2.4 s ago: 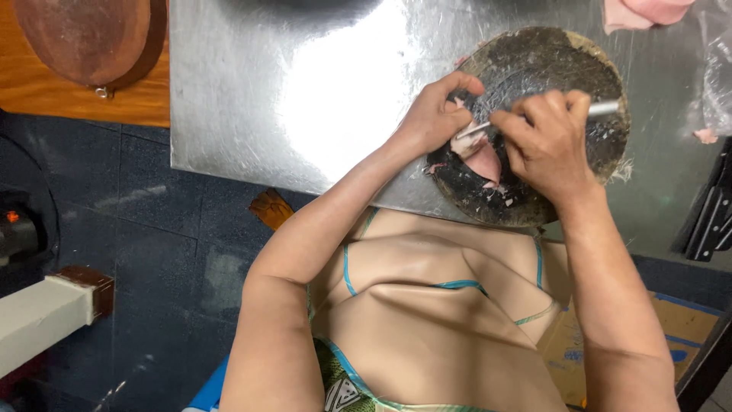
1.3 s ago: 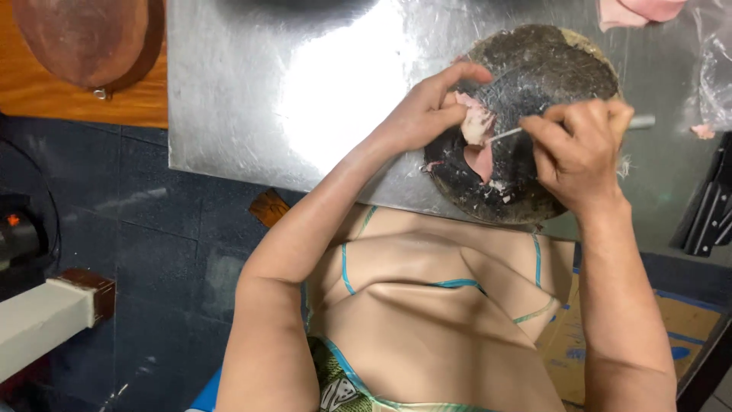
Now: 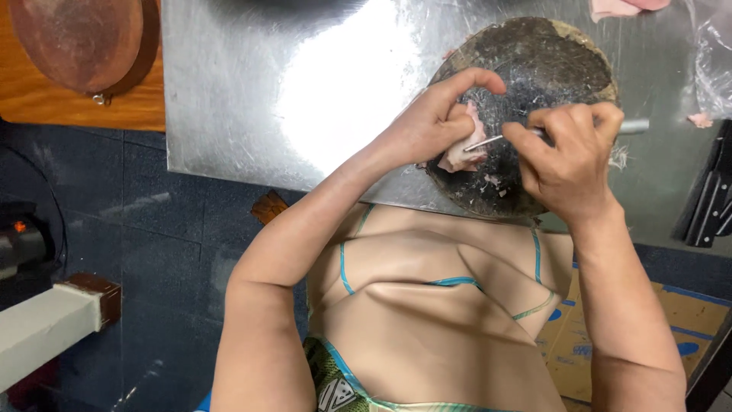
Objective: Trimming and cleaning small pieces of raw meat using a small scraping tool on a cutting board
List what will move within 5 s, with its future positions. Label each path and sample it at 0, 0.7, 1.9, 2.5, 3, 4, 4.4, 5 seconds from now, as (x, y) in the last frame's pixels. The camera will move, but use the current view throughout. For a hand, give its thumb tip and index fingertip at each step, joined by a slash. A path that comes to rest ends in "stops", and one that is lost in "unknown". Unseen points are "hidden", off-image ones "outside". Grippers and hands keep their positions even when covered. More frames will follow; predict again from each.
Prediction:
pink and white piece of raw meat: (464, 144) (459, 145) (443, 150) (460, 153) (436, 133) (454, 145) (459, 153) (492, 175)
silver metal scraping razor: (555, 134) (514, 149) (498, 152) (515, 124) (490, 136) (492, 134) (478, 162) (530, 190)
left hand: (463, 124)/(500, 97) (422, 130)/(439, 115) (424, 128)/(446, 119) (439, 128)/(465, 114) (421, 122)/(427, 101) (429, 142)/(416, 129) (445, 156)/(446, 152) (490, 173)/(493, 182)
right hand: (536, 130)/(506, 130) (498, 144)/(492, 130) (461, 152)/(458, 153) (481, 135)/(472, 131) (453, 136)/(445, 125) (504, 133)/(485, 123) (479, 171)/(478, 151) (533, 194)/(534, 179)

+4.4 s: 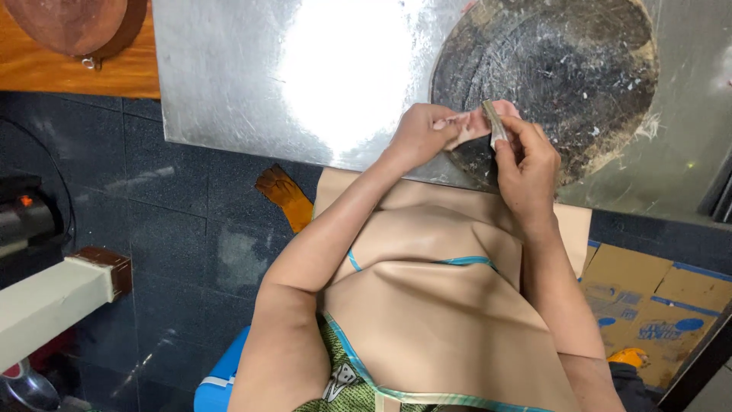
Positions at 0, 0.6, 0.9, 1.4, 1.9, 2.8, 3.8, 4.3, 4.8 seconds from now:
pink and white piece of raw meat: (476, 122) (518, 145) (526, 150) (519, 137) (526, 126) (517, 112) (520, 120) (518, 126) (517, 120)
silver metal scraping razor: (498, 132) (556, 162) (563, 157) (574, 194) (579, 193) (546, 185) (602, 149) (615, 145) (618, 150)
left hand: (461, 125)/(462, 120) (512, 143)/(515, 153) (525, 144)/(521, 158) (505, 133)/(504, 146) (512, 125)/(513, 138) (501, 103)/(510, 114) (505, 138)/(479, 142) (504, 137)/(485, 154) (495, 125)/(475, 133)
right hand: (499, 142)/(498, 119) (560, 167)/(561, 149) (577, 164)/(563, 152) (562, 186)/(542, 173) (567, 185)/(545, 175) (546, 184)/(517, 175) (570, 140)/(540, 140) (574, 142)/(542, 143) (562, 154)/(539, 151)

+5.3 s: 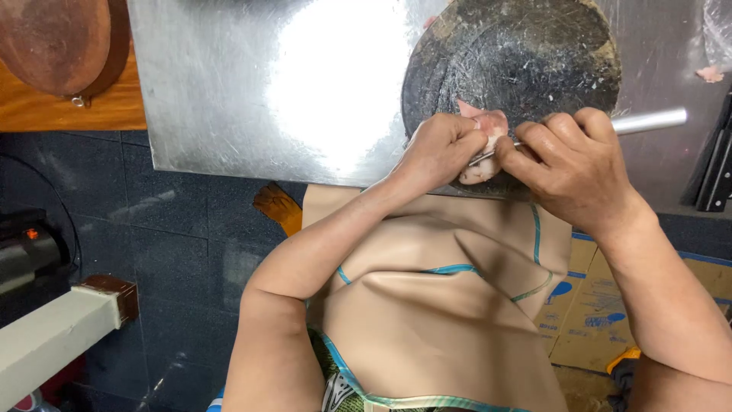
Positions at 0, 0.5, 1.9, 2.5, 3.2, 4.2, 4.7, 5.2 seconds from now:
pink and white piece of raw meat: (485, 137) (481, 138) (427, 54) (427, 54) (427, 54) (422, 54) (449, 79) (475, 107)
silver metal scraping razor: (578, 134) (577, 121) (540, 161) (528, 199) (542, 219) (544, 168) (532, 125) (555, 123)
left hand: (474, 139)/(458, 157) (475, 129)/(462, 153) (548, 138)/(551, 125) (584, 98)/(587, 94) (583, 36)/(608, 28) (424, 45)/(411, 87) (445, 83)/(445, 82) (463, 113)/(448, 111)
right hand: (518, 136)/(502, 138) (512, 127)/(503, 130) (540, 156)/(559, 125) (527, 193)/(541, 172) (544, 211)/(557, 194) (530, 177)/(543, 143) (510, 129)/(505, 122) (519, 117)/(502, 117)

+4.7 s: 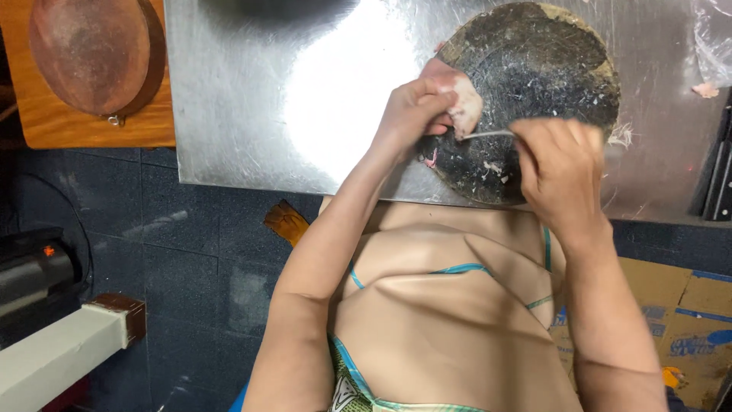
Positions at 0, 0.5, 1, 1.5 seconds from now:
pink and white piece of raw meat: (456, 97) (482, 122) (487, 130) (496, 119)
silver metal scraping razor: (538, 134) (559, 131) (564, 144) (577, 118)
left hand: (453, 99)/(453, 99) (471, 125)/(458, 123) (479, 134)/(474, 133) (484, 118)/(487, 118)
right hand: (517, 138)/(512, 131) (525, 126)/(508, 126) (534, 140)/(523, 145) (547, 109)/(525, 115)

